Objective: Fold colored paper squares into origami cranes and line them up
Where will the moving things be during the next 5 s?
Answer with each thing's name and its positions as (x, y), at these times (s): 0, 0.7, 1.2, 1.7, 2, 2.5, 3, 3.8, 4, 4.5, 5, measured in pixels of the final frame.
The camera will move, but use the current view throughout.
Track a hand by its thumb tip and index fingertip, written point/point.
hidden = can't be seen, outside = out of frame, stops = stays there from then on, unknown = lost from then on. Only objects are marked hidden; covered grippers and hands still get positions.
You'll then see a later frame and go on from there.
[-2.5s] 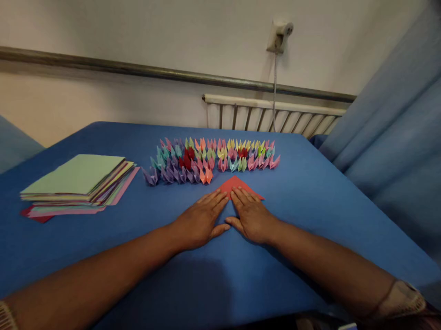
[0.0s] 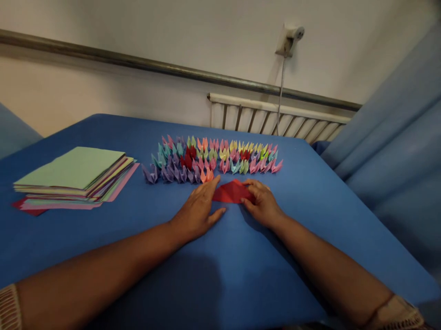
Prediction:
red origami paper square: (232, 192) (243, 201) (246, 207) (243, 202) (241, 197) (243, 199) (239, 200) (238, 199) (236, 197) stops
left hand: (224, 209)/(223, 179) (230, 204)/(226, 198) (225, 209)/(239, 196) (229, 213)/(232, 215) (223, 207)/(220, 211) (234, 231)/(242, 205) (234, 241)/(237, 210) (226, 211)/(229, 197) (224, 198)/(217, 176) (223, 195)/(221, 197) (224, 197)/(222, 194)
right hand: (243, 199)/(241, 197) (255, 196)/(255, 190) (254, 203)/(251, 193) (255, 216)/(245, 196) (255, 211)/(246, 200) (255, 201)/(256, 180) (247, 198)/(250, 195) (246, 197)/(247, 181) (247, 196)/(250, 191) stops

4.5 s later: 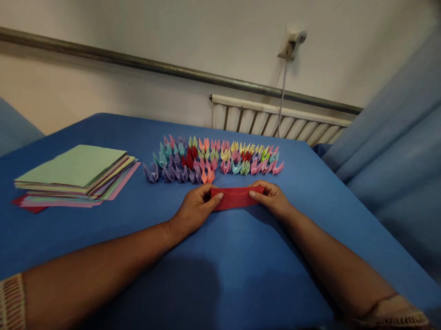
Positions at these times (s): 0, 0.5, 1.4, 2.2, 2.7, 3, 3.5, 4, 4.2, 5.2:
left hand: (225, 195)/(222, 198) (225, 197)/(223, 194) (241, 236)/(241, 203) (240, 237)/(241, 204) (236, 236)/(228, 201) (241, 229)/(236, 198) (234, 226)/(242, 205) (233, 223)/(241, 204) (230, 209)/(237, 183) (226, 210)/(235, 199)
right hand: (249, 194)/(251, 195) (248, 195)/(252, 195) (252, 192)/(253, 192) (237, 227)/(245, 198) (248, 214)/(262, 194) (245, 204)/(250, 188) (249, 203)/(256, 192) (255, 199)/(257, 199) (250, 204)/(249, 204) (261, 209)/(243, 197)

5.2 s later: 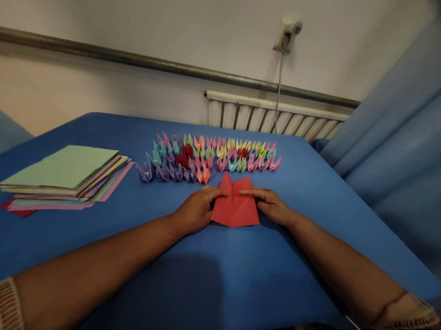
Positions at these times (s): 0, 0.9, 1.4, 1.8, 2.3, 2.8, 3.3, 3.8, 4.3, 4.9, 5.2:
red origami paper square: (234, 203) (234, 194) (239, 194) (234, 191) (234, 195) (233, 195) (236, 195) (238, 194) (234, 184) (232, 188) (231, 187)
left hand: (222, 208)/(231, 197) (222, 201)/(224, 199) (232, 224)/(241, 198) (234, 232)/(240, 202) (233, 230)/(224, 194) (233, 239)/(223, 206) (234, 225)/(233, 195) (228, 208)/(232, 196) (223, 195)/(222, 184) (220, 188)/(219, 190) (220, 188)/(218, 190)
right hand: (257, 206)/(239, 195) (253, 200)/(248, 199) (253, 199)/(255, 199) (227, 229)/(229, 196) (235, 216)/(248, 190) (239, 223)/(245, 205) (240, 199)/(244, 182) (244, 196)/(251, 187) (243, 184)/(247, 180) (247, 189)/(245, 187) (244, 189)/(241, 190)

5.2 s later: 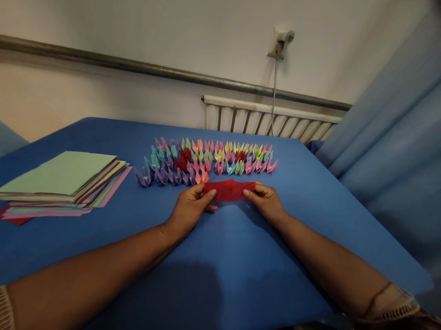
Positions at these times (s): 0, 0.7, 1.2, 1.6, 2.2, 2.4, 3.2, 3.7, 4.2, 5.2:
red origami paper square: (229, 191) (231, 202) (234, 205) (235, 202) (233, 203) (235, 190) stops
left hand: (219, 192)/(217, 194) (227, 205)/(229, 202) (227, 208)/(226, 207) (227, 210)/(225, 212) (226, 197)/(223, 190) (224, 194)/(227, 184) (228, 208)/(233, 191) (225, 202)/(231, 189) (226, 196)/(230, 188) (233, 213)/(239, 200)
right hand: (243, 192)/(240, 193) (232, 210)/(233, 213) (233, 215)/(228, 213) (232, 217)/(225, 205) (236, 196)/(240, 198) (237, 186)/(242, 189) (235, 206)/(234, 193) (237, 201)/(236, 193) (238, 197)/(239, 200) (240, 194)/(237, 188)

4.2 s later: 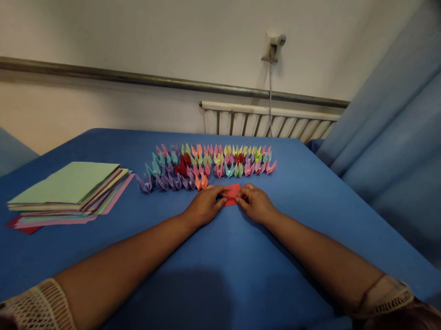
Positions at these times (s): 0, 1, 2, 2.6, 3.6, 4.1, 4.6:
left hand: (226, 199)/(230, 191) (233, 216)/(240, 203) (235, 219)/(241, 206) (231, 209)/(234, 205) (224, 201)/(226, 201) (226, 203)/(232, 201) (228, 207)/(230, 206)
right hand: (238, 199)/(239, 202) (241, 196)/(238, 190) (242, 193)/(235, 189) (239, 202)/(236, 197) (236, 198)/(237, 202) (234, 200)/(227, 194) (235, 201)/(232, 194)

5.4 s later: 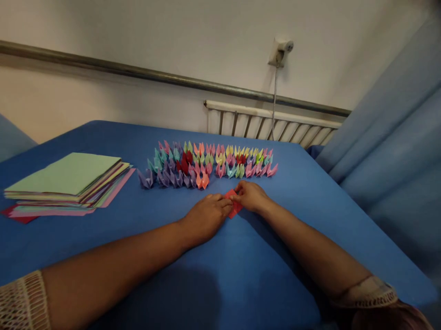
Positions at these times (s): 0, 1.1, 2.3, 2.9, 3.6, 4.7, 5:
red origami paper square: (234, 203) (236, 201) (236, 197) (237, 196) (237, 196) (231, 211) (230, 201)
left hand: (230, 214)/(234, 214) (236, 215)/(239, 209) (229, 201)/(230, 202) (230, 213)/(239, 206) (231, 213)/(239, 209) (238, 206)/(234, 207) (234, 197)/(227, 197)
right hand: (232, 198)/(235, 194) (241, 218)/(237, 205) (242, 201)/(244, 203) (239, 200)/(243, 191) (241, 202)/(245, 197) (235, 202)/(235, 201) (233, 199)/(239, 202)

